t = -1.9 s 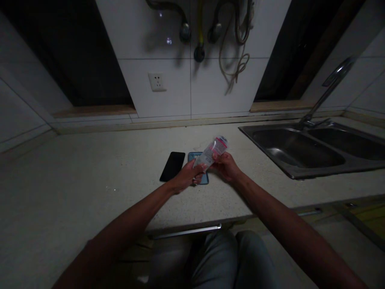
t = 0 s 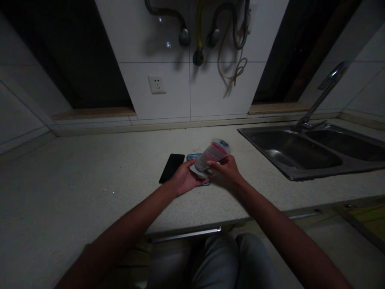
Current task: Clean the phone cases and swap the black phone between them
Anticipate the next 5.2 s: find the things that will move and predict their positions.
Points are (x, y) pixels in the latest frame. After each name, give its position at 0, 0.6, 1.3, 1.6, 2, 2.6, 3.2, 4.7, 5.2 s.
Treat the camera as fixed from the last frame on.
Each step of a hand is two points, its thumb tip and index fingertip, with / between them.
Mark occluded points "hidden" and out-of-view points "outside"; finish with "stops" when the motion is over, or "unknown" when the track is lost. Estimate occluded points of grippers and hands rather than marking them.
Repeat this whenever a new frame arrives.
translucent bottle with pink label: (212, 156) (217, 152) (218, 151) (214, 157) (224, 149) (231, 148) (238, 148) stops
small grey cleaning cloth: (199, 172) (199, 176) (194, 169) (197, 173) (197, 169) (191, 165) (204, 164) (203, 167) (207, 158)
blue cartoon phone case: (196, 159) (196, 159) (196, 159) (196, 159) (196, 159) (196, 159) (196, 159) (194, 176) (201, 179)
left hand: (197, 160)/(205, 160) (198, 159)/(207, 161) (193, 159)/(199, 157) (196, 162)/(199, 161) (195, 159)/(200, 157) (190, 157)/(193, 157) (205, 163)/(207, 157) (196, 161)/(198, 162) (195, 158)/(206, 165)
right hand: (206, 163)/(208, 158) (212, 157)/(213, 154) (211, 156)/(213, 153) (207, 164)/(208, 160) (217, 152)/(218, 151) unknown

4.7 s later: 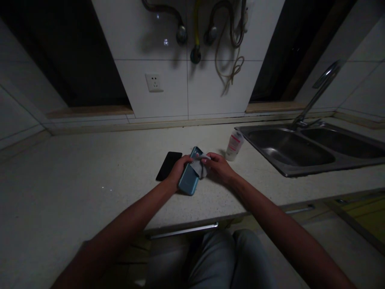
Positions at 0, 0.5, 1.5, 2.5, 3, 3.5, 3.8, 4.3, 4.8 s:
small grey cleaning cloth: (200, 165) (204, 156) (202, 162) (198, 180) (210, 164) (195, 175) (195, 182) (210, 164) (202, 164)
blue cartoon phone case: (191, 173) (197, 176) (194, 173) (191, 169) (199, 181) (195, 177) (189, 171) (194, 178) (198, 181)
left hand: (193, 159)/(195, 159) (193, 156)/(203, 162) (188, 154)/(199, 160) (183, 154)/(199, 156) (198, 159)/(211, 167) (194, 156)/(201, 161) (189, 151)/(195, 161) (203, 164)/(200, 161) (202, 167)/(200, 161)
right hand: (202, 160)/(206, 162) (206, 156)/(203, 155) (201, 163)/(197, 163) (199, 180)/(196, 183) (213, 154)/(210, 152) (197, 178)/(190, 178) (196, 183)/(196, 187) (213, 153)/(213, 151) unknown

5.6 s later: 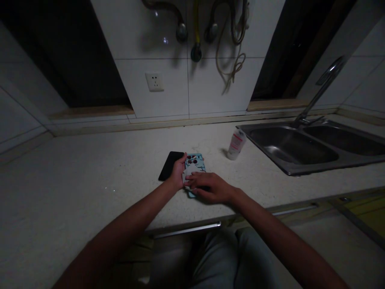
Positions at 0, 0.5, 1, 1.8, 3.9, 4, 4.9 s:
small grey cleaning cloth: (191, 173) (202, 176) (199, 155) (194, 186) (195, 150) (196, 151) (189, 174)
right hand: (195, 193)/(188, 192) (208, 191)/(199, 185) (200, 156)/(197, 157) (203, 202)/(191, 204) (195, 148)/(198, 149) (195, 149)/(197, 152) (194, 189)/(189, 191)

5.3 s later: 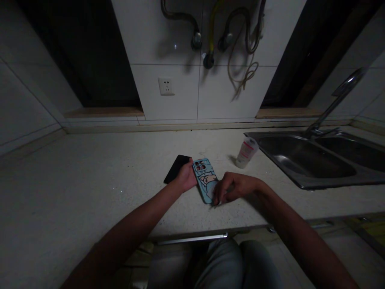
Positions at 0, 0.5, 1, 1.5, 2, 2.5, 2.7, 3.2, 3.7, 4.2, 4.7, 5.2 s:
small grey cleaning cloth: (215, 202) (220, 167) (214, 167) (234, 168) (220, 166) (223, 167) (221, 167) (218, 166) (218, 162) (212, 154) (195, 159) (198, 178)
blue cartoon phone case: (207, 180) (209, 185) (210, 190) (221, 175) (215, 183) stops
smartphone with black screen and white back: (176, 169) (176, 169) (176, 169) (176, 169) (176, 169) (176, 169) (183, 167) (185, 172) (203, 177) (206, 177) (205, 182) (203, 175)
left hand: (194, 159)/(206, 161) (195, 159)/(207, 161) (199, 161)/(202, 158) (215, 169)/(211, 159) (213, 177)/(212, 164) (201, 167)/(198, 155) (192, 165)/(179, 153) (195, 167)/(190, 162) (195, 158)/(210, 162) (193, 156)/(212, 160) (191, 155)/(210, 159) (190, 156)/(210, 164)
right hand: (224, 203)/(217, 204) (219, 159)/(221, 162) (211, 167)/(214, 170) (222, 154)/(222, 159) (217, 159)/(218, 163) (217, 161)/(221, 166) (218, 161)/(221, 165) (217, 162)/(220, 166) (221, 157)/(219, 159) (212, 160)/(207, 154) (196, 168)/(189, 159) (203, 197)/(190, 185)

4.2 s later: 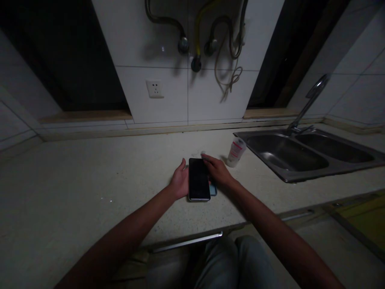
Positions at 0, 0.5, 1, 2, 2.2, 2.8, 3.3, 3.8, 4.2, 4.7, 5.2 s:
small grey cleaning cloth: (204, 156) (188, 162) (191, 180) (202, 165) (195, 161) (191, 179) (206, 190) (199, 170) (194, 157) (188, 171) (194, 187)
smartphone with black screen and white back: (199, 179) (197, 184) (194, 178) (192, 183) (191, 184) (188, 178) (190, 182) (192, 183) (190, 184) (191, 188) (189, 180)
right hand: (205, 161)/(199, 155) (189, 170)/(182, 162) (197, 199)/(184, 188) (203, 177)/(197, 166) (195, 171)/(190, 161) (192, 203)/(182, 189) (211, 211)/(200, 196) unknown

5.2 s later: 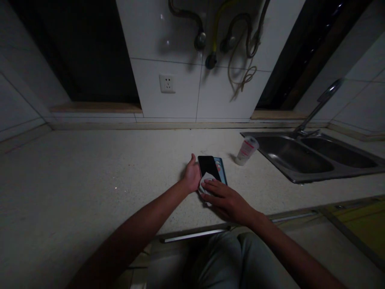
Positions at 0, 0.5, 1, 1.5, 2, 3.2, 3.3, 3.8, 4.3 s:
small grey cleaning cloth: (206, 181) (215, 188) (222, 180) (216, 160) (207, 150) (201, 181) (206, 176) (209, 148) (191, 174)
smartphone with black screen and white back: (208, 173) (208, 176) (208, 175) (206, 175) (198, 177) (203, 169) (203, 170) (205, 175) (201, 166)
left hand: (194, 155)/(216, 157) (193, 154)/(215, 158) (196, 154)/(215, 159) (205, 158)/(213, 163) (206, 159)/(209, 173) (194, 155)/(209, 156) (196, 155)/(212, 157) (202, 156)/(213, 161) (193, 155)/(205, 154)
right hand: (211, 204)/(201, 197) (226, 203)/(217, 200) (233, 191)/(225, 187) (219, 171)/(214, 161) (205, 165)/(204, 153) (206, 207)/(198, 185) (211, 201)/(204, 181) (203, 169)/(203, 149) (195, 202)/(189, 180)

